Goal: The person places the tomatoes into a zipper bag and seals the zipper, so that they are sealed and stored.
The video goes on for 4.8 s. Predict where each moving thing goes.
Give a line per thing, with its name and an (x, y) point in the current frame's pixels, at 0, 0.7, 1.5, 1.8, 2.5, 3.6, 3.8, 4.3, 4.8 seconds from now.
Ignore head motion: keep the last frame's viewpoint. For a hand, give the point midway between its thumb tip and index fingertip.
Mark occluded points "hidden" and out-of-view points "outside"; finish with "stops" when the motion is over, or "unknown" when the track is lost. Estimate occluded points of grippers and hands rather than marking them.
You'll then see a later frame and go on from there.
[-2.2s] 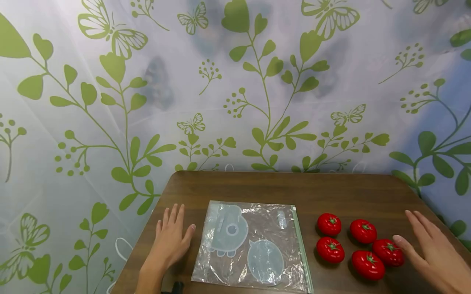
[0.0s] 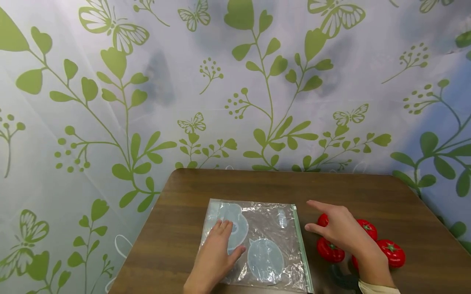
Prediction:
clear zipper bag with blue print: (253, 243) (252, 243) (250, 241) (248, 243) (245, 242) (242, 240) (240, 239) (236, 237) (234, 235)
left hand: (242, 237) (247, 243) (247, 246) (241, 244) (235, 243) (234, 243) (232, 241) (234, 232) (242, 228)
right hand: (310, 217) (303, 219) (302, 220) (304, 224) (298, 233) (287, 226) stops

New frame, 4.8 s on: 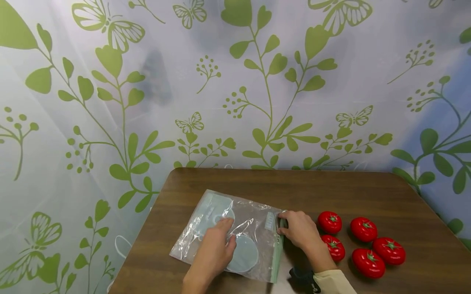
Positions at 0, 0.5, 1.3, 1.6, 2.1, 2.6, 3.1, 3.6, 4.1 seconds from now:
left hand: (238, 230) (268, 239) (282, 248) (280, 251) (277, 256) (270, 266) (276, 273) (274, 266) (272, 259)

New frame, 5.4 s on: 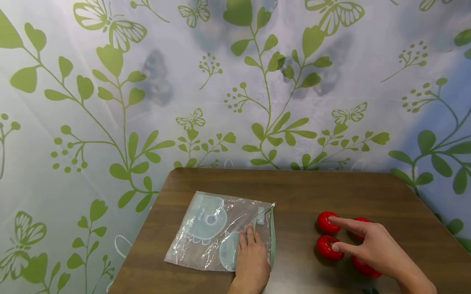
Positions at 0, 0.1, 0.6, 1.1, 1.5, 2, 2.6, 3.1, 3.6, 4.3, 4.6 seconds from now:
red tomato: (387, 250) (387, 250) (387, 250) (387, 250) (387, 250) (387, 250) (387, 250) (388, 250) (396, 247) (369, 235) (349, 230)
right hand: (335, 236) (341, 238) (373, 239) (390, 243) (406, 243) (409, 248) (397, 249) (398, 249) (408, 243) (378, 235) (358, 231)

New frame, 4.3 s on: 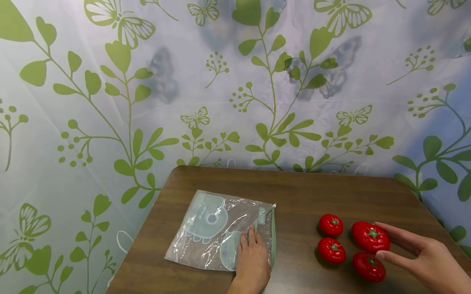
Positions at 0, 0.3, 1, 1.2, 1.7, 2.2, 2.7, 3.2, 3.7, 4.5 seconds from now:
red tomato: (371, 238) (351, 234) (323, 230) (312, 228) (293, 229) (278, 234) (269, 238) (263, 236) (262, 236) hidden
left hand: (265, 250) (265, 250) (265, 250) (266, 249) (266, 248) (266, 247) (265, 245) (263, 241) (262, 237) (259, 233)
right hand: (381, 239) (361, 234) (329, 229) (319, 227) (298, 228) (283, 233) (274, 238) (267, 236) (268, 237) (257, 233)

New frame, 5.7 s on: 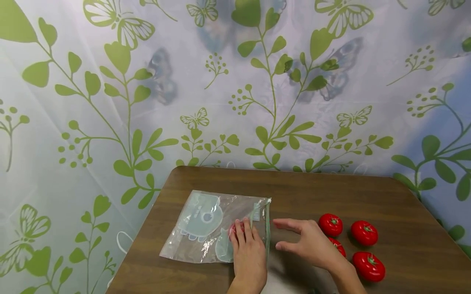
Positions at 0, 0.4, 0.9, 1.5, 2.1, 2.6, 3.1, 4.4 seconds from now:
red tomato: (369, 266) (369, 266) (369, 266) (369, 266) (369, 266) (370, 265) (367, 259) (310, 230)
right hand: (278, 235) (307, 233) (349, 244) (375, 251) (378, 261) (377, 263) (374, 257) (317, 229)

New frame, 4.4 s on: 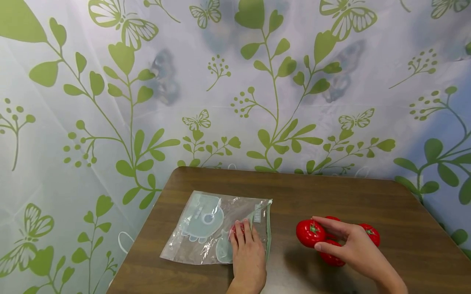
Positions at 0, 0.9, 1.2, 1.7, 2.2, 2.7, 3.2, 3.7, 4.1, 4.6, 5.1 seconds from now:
red tomato: (238, 233) (238, 233) (238, 233) (238, 233) (238, 233) (238, 233) (230, 229) (222, 224) stops
red tomato: (311, 233) (277, 229) (272, 235) (265, 238) (260, 238) (260, 239) (247, 239) (236, 238) stops
right hand: (318, 232) (284, 229) (277, 233) (268, 238) (263, 239) (268, 240) (259, 240) (250, 238) (250, 239) (271, 243) (295, 240)

